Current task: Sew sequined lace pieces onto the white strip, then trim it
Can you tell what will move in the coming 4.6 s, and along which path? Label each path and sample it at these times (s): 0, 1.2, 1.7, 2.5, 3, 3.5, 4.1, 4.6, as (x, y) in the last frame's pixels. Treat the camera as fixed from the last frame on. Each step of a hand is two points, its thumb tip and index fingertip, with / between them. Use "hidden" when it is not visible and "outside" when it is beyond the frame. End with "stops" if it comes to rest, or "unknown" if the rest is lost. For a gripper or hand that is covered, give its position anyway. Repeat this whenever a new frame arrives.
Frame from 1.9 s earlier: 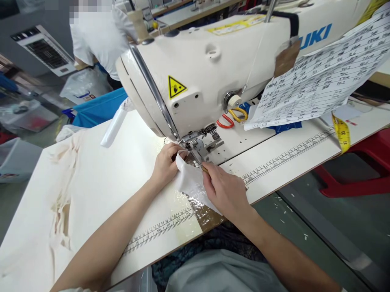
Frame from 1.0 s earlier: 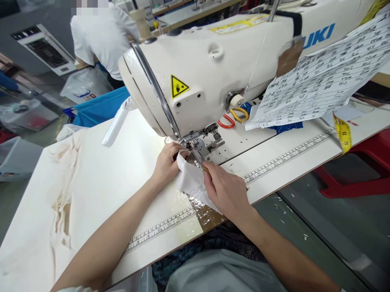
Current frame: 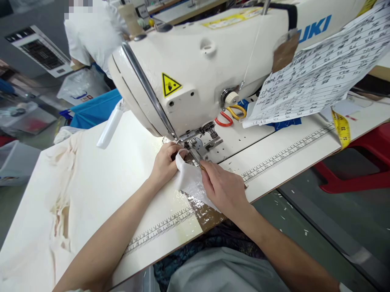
wooden-handled awl: (202, 167) (202, 165) (201, 165) (229, 196) (201, 180) (196, 171) stops
sheer white fabric piece: (191, 179) (191, 178) (191, 180) (206, 194) (196, 189) (193, 188) (192, 185) (192, 184)
left hand: (185, 151)/(185, 155) (185, 152)/(184, 155) (181, 154)/(188, 155) (187, 166)/(192, 157) (188, 176)/(190, 159) (188, 174)/(191, 159) (185, 173)/(192, 160) (185, 173)/(193, 160)
right hand: (204, 170)/(200, 162) (204, 170)/(200, 162) (205, 169)/(201, 160) (232, 198)/(227, 190) (208, 189)/(200, 176) (199, 180)/(195, 167) stops

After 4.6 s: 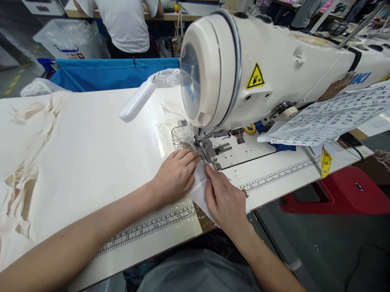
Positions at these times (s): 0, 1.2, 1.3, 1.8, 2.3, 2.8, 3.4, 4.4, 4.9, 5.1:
wooden-handled awl: (207, 169) (205, 164) (204, 164) (203, 162) (237, 192) (237, 200) (230, 199) (215, 184) (221, 197) (234, 200)
sheer white fabric piece: (199, 182) (199, 178) (198, 178) (197, 176) (211, 191) (213, 192) (213, 191) (198, 177) (205, 175) (199, 162)
left hand: (194, 170)/(202, 159) (197, 170)/(200, 156) (197, 170)/(200, 156) (195, 166)/(198, 154) (200, 171)/(202, 157) (203, 177)/(205, 161) (203, 177)/(206, 161) (187, 158)/(197, 150) (203, 177)/(205, 161) (205, 178)/(206, 162)
right hand: (211, 180)/(206, 167) (207, 177)/(204, 162) (207, 177)/(204, 162) (206, 174)/(203, 159) (240, 199)/(235, 192) (239, 201)/(235, 203) (235, 203)/(224, 195) (218, 189)/(210, 182) (225, 201)/(215, 194) (234, 204)/(225, 198)

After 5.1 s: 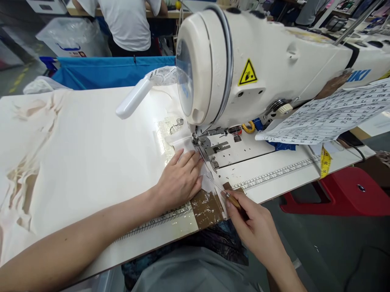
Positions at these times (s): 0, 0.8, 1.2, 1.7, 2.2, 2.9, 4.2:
wooden-handled awl: (230, 198) (240, 194) (239, 192) (210, 185) (207, 183) (202, 167) (209, 186)
sheer white fabric piece: (196, 160) (185, 145) (183, 141) (181, 135) (180, 135) (178, 132) hidden
left hand: (202, 175)/(203, 160) (202, 180)/(205, 163) (201, 174)/(202, 158) (197, 166)/(198, 155) (197, 166)/(198, 154) (193, 162)/(198, 152) unknown
right hand: (230, 202)/(222, 195) (237, 199)/(232, 190) (236, 195)/(231, 183) (206, 181)/(200, 174) (203, 179)/(198, 173) (203, 175)/(199, 169) (212, 194)/(202, 177)

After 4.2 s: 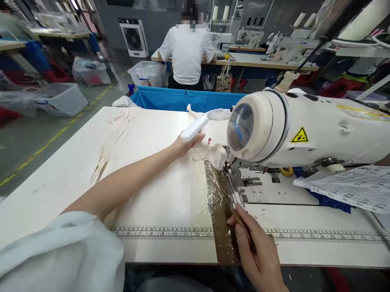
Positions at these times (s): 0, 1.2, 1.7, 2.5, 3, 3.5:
wooden-handled awl: (238, 217) hidden hidden (191, 220) (208, 220) (201, 222)
sheer white fabric piece: hidden (204, 170) (204, 171) (193, 166) (214, 153) (214, 153)

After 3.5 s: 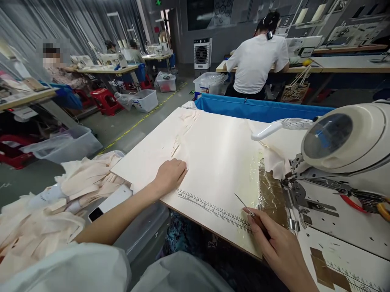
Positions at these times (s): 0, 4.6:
sheer white fabric piece: (180, 156) (306, 247)
left hand: (187, 173)/(185, 174) (288, 214)/(288, 202)

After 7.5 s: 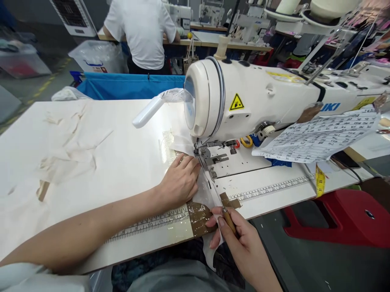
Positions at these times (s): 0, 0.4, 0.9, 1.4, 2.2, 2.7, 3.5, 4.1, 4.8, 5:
wooden-handled awl: (227, 216) (223, 206) (225, 219) (216, 180) (209, 175) (209, 175) (233, 237) (235, 233) (234, 223) (230, 210)
sheer white fabric piece: (206, 191) (203, 184) (205, 203) (200, 179) (199, 177) (198, 178) (208, 197) (213, 198) (213, 221) (211, 217)
left hand: (198, 180)/(200, 166) (197, 175)/(198, 163) (193, 160)/(195, 161) (195, 158)/(194, 161) (197, 158)/(195, 159) (198, 158)/(193, 160) (193, 169)/(201, 166) (193, 175)/(202, 166) (192, 169)/(199, 163) (193, 165)/(199, 162)
right hand: (217, 214)/(210, 214) (214, 210)/(207, 203) (219, 220)/(204, 205) (217, 184)/(213, 173) (213, 179)/(207, 172) (212, 180)/(207, 173) (233, 240)/(222, 234) (229, 233)/(219, 229) (227, 226)/(218, 217) (225, 215)/(215, 208)

